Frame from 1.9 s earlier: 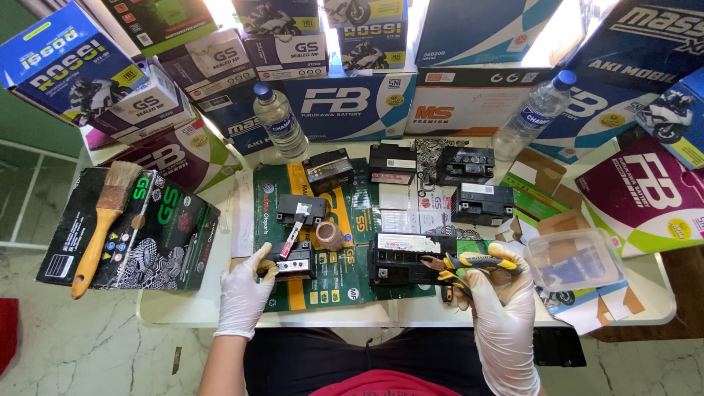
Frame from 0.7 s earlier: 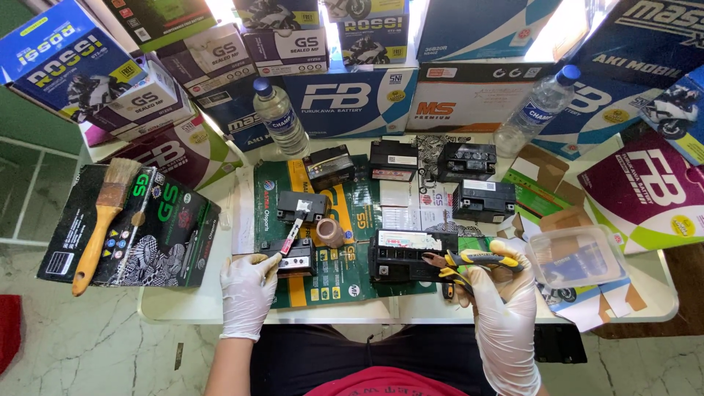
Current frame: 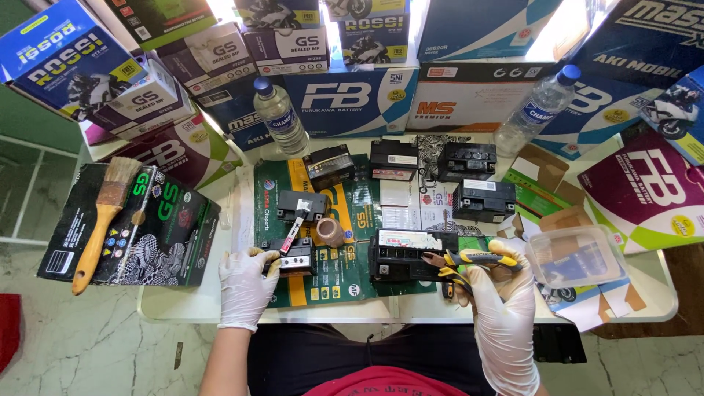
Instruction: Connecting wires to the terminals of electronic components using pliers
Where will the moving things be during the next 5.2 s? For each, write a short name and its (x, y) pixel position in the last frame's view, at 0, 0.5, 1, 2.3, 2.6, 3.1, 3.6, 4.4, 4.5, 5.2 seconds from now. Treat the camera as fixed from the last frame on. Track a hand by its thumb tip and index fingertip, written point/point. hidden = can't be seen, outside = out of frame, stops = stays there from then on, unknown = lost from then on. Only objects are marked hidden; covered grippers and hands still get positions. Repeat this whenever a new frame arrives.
yellow and grey handled pliers: (466, 265) (466, 264) (467, 265) (478, 272) (471, 266) (475, 253) (480, 276) (476, 286) stops
left hand: (279, 265)/(279, 255) (281, 268)/(279, 260) (280, 271)/(277, 255) (430, 271)/(416, 223) (428, 273)/(416, 226) (427, 271)/(417, 226) (427, 270)/(423, 240) (423, 270)/(428, 249) stops
right hand: (471, 269)/(492, 249) (471, 268)/(491, 246) (475, 269)/(494, 248) (463, 293)/(502, 231) (452, 290)/(491, 222) (468, 271)/(490, 209) (461, 296)/(499, 245) (456, 309)/(503, 272) stops

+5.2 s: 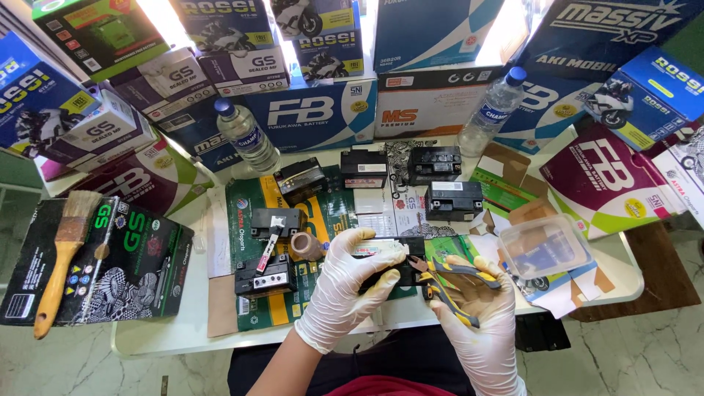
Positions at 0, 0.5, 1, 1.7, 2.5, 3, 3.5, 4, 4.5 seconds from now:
right hand: (435, 307)/(475, 267) (425, 310)/(465, 267) (422, 311)/(466, 272) (422, 312)/(467, 274) (420, 312)/(466, 274) (423, 315)/(467, 278) (423, 312)/(467, 275) (425, 309)/(469, 262) (440, 286)/(466, 242)

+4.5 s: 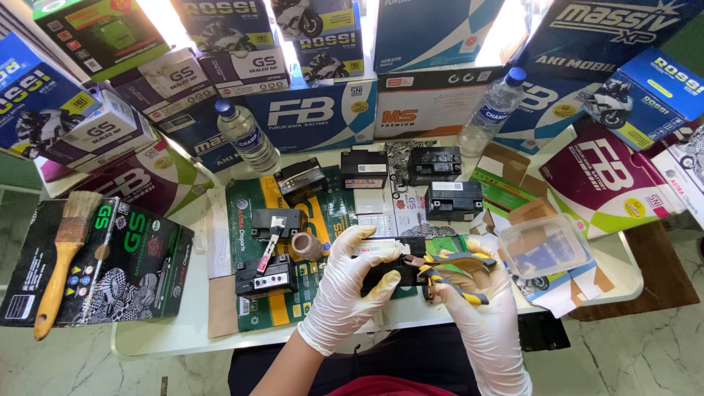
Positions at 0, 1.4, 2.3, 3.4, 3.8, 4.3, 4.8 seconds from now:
yellow and grey handled pliers: (451, 272) (451, 278) (452, 279) (437, 270) stops
left hand: (394, 276)/(394, 253) (394, 275)/(408, 254) (400, 268)/(407, 257) (345, 273)/(335, 253) (312, 279)/(303, 261) (276, 276)/(270, 263) (260, 277)/(256, 265)
right hand: (441, 286)/(466, 241) (432, 300)/(467, 256) (435, 303)/(471, 257) (423, 293)/(454, 245) (420, 290)/(449, 242) stops

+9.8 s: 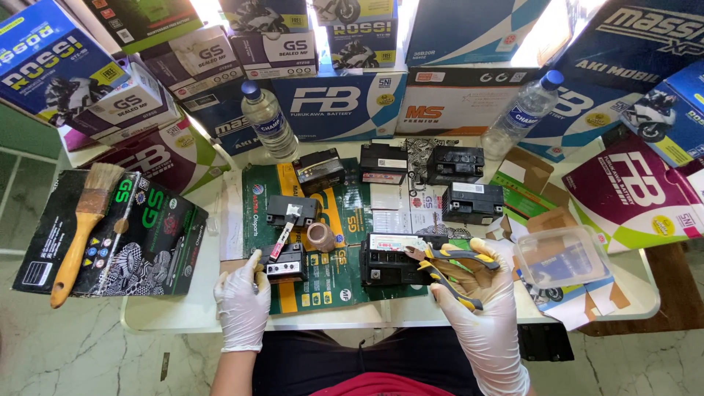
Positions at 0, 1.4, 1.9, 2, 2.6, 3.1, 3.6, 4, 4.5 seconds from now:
left hand: (260, 275)/(259, 252) (264, 272)/(254, 250) (264, 273)/(254, 249) (264, 273)/(254, 248) (266, 274)/(255, 249) (263, 274)/(252, 245) (265, 275)/(250, 247) (251, 277)/(243, 246) (255, 274)/(250, 246)

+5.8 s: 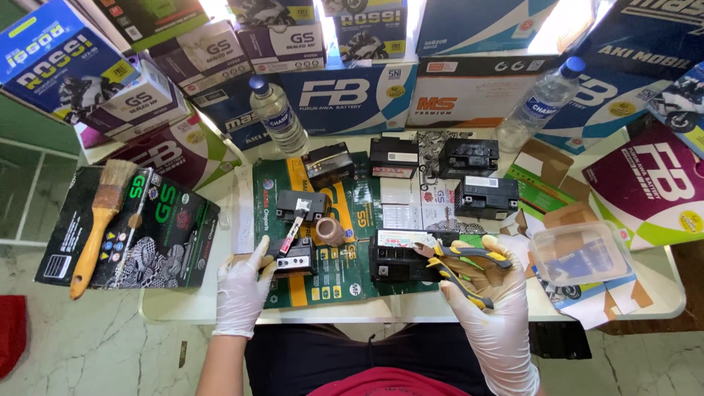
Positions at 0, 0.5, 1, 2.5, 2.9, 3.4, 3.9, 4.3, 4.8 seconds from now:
yellow and grey handled pliers: (462, 264) (468, 264) (518, 265) (505, 260) (503, 269) (503, 275) (499, 271) (521, 276) (503, 288)
left hand: (274, 265)/(267, 237) (263, 254)/(247, 227) (440, 278)/(424, 222) (450, 280)/(437, 226) (447, 284)/(445, 247) (449, 281)/(453, 258) (450, 279)/(454, 256) (449, 274)/(450, 249) (450, 273)/(453, 255)
right hand: (444, 288)/(481, 243) (458, 284)/(491, 241) (508, 278)/(541, 228) (494, 262)/(514, 225) (495, 266)/(522, 237) (486, 278)/(522, 247) (489, 272)/(518, 246) (507, 279)/(542, 247) (477, 292)/(523, 264)

